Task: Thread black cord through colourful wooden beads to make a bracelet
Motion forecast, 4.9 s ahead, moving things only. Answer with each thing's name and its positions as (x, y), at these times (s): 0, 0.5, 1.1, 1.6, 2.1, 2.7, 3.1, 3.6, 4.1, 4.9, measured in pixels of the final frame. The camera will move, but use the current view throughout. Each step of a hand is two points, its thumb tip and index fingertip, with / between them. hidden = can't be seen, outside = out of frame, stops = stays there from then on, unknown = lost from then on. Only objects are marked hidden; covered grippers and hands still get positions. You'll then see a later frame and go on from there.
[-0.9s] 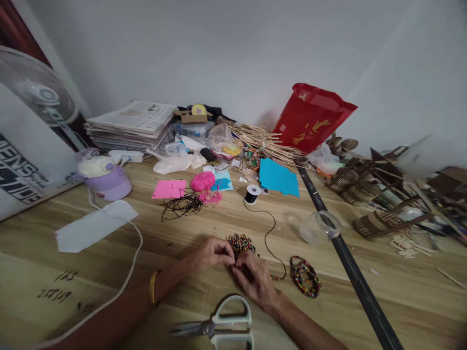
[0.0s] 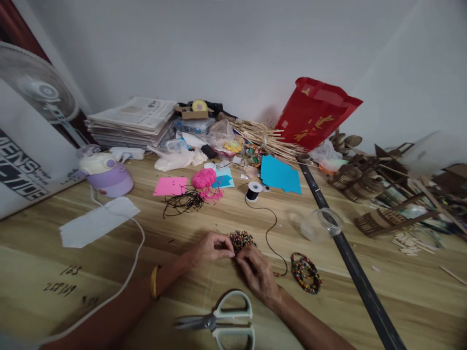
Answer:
small wooden bead: hidden hidden (226, 249) (233, 253) (234, 255) (235, 256) (235, 256) (235, 256) (235, 257) (245, 259)
left hand: (235, 256)/(230, 256) (225, 248)/(227, 251) (226, 251)/(227, 255) (234, 256)/(232, 252) (236, 260)/(233, 255) (236, 260)/(233, 255) (235, 261)/(232, 256) (235, 262)/(234, 258) (235, 263)/(233, 258) (234, 255)/(228, 254)
right hand: (240, 259)/(237, 264) (242, 257)/(241, 264) (242, 257)/(239, 263) (242, 257)/(239, 263) (241, 258)/(238, 264) (240, 259)/(238, 264) (239, 259)/(238, 265) (239, 260)/(237, 265) (236, 262)/(237, 264) (248, 259)/(251, 266)

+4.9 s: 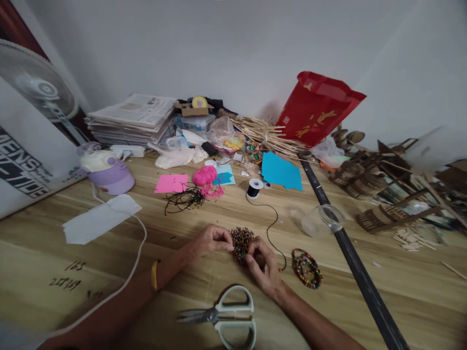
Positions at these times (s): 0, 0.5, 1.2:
right hand: (249, 255)/(252, 261) (243, 255)/(243, 252) (239, 256)/(238, 259)

